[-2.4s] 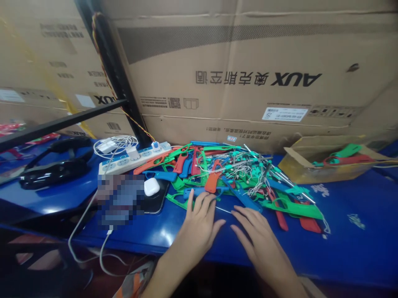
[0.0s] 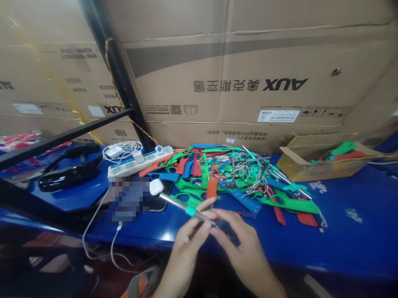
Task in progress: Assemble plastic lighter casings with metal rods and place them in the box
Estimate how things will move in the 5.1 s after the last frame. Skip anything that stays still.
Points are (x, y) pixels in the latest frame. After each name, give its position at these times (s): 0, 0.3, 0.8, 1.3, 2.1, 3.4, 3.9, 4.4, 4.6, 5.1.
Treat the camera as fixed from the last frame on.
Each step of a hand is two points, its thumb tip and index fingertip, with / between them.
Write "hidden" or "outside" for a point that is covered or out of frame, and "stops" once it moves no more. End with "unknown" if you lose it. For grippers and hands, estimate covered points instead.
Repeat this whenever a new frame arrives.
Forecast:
blue lighter casing half: (225, 231) (225, 231) (225, 231) (225, 231) (217, 221) (217, 222) (216, 223) stops
metal rod with green collar and wires: (188, 210) (179, 222) (198, 229) (191, 211) (195, 214) (192, 218) (195, 218) (192, 221) (194, 222) (188, 222)
left hand: (208, 221)/(215, 218) (187, 223)/(189, 205) (200, 239)/(203, 219) (185, 215)/(196, 207) (193, 219)/(204, 209) (197, 221)/(200, 219) (199, 220)/(202, 219) (200, 222)/(202, 221) (202, 224)/(204, 223) (198, 225)/(198, 224)
right hand: (216, 229)/(211, 215) (207, 226)/(200, 225) (208, 232)/(206, 223) (226, 220)/(224, 199) (227, 222)/(221, 219) (228, 229)/(223, 224) (227, 230)/(223, 224) (229, 229)/(223, 229) (230, 229)/(224, 229) (227, 230)/(223, 227)

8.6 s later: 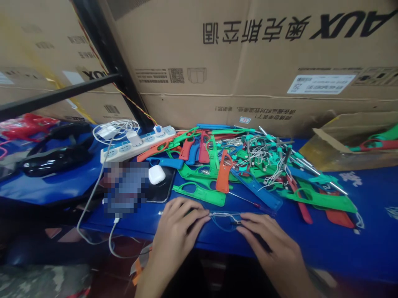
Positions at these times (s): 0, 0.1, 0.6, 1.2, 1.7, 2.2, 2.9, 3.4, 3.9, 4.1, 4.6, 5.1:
metal rod with green collar and wires: (196, 214) (196, 215) (197, 217) (191, 221) (192, 222) (203, 227) stops
left hand: (207, 217)/(211, 215) (207, 217)/(211, 216) (214, 220)/(217, 213) (216, 212)/(219, 211) (219, 218)/(223, 214) (238, 176)/(240, 176) (230, 147)/(228, 140) (234, 145)/(232, 138) (246, 147)/(245, 139) (252, 150)/(251, 142) (244, 168)/(241, 170) (242, 164)/(237, 161)

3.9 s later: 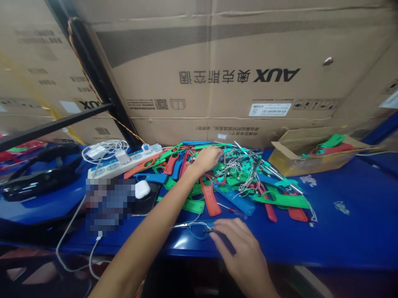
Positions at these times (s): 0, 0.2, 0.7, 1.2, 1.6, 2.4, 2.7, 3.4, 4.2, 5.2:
small green plastic trigger: hidden hidden hidden hidden (198, 157) (189, 261) (196, 234) (199, 239) (189, 256) (188, 228)
left hand: (224, 159)/(223, 152) (229, 161)/(228, 155) (221, 177)/(219, 179) (218, 173)/(215, 171) (203, 161)/(204, 156) (186, 252)/(190, 257) (190, 235)/(198, 232) (195, 230)/(195, 233) (173, 270)/(194, 257) (183, 231)/(194, 216)

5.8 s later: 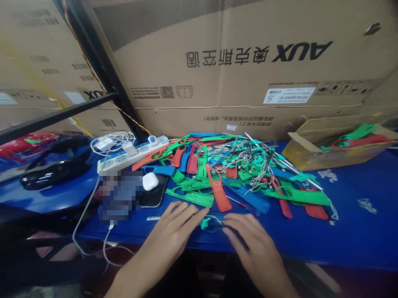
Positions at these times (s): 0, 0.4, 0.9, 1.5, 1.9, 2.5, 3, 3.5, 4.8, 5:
metal rod with green collar and wires: (155, 219) (155, 219) (156, 222) (153, 228) (153, 227) (183, 216) (181, 216) (183, 215) stops
small green plastic trigger: (205, 223) (211, 224) (214, 223) (215, 224) (215, 222) stops
left hand: (194, 221)/(210, 213) (207, 220)/(205, 223) (209, 216)/(203, 221) (215, 217)/(205, 221) (212, 218)/(205, 220) (207, 216)/(212, 217) (206, 215)/(212, 216) (199, 222)/(201, 204) (192, 215)/(195, 215) (192, 217)/(195, 211)

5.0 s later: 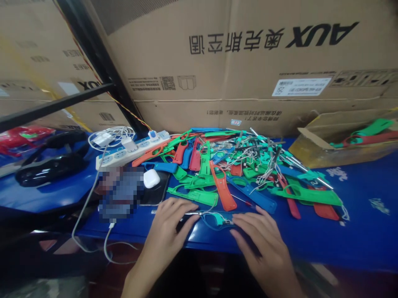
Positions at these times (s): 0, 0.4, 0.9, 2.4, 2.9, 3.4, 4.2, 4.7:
clear lighter fuel tank: hidden hidden hidden (207, 144) (224, 158) (234, 168) stops
tiny pale plastic clip: hidden hidden hidden hidden (238, 157) (243, 165) (242, 169) (241, 170)
left hand: (196, 216)/(199, 211) (196, 217)/(198, 205) (200, 182)/(203, 176) (213, 145)/(211, 143) (230, 166)/(229, 158) (240, 175)/(241, 167) stops
right hand: (235, 232)/(233, 224) (262, 229)/(257, 223) (347, 229)/(342, 223) unknown

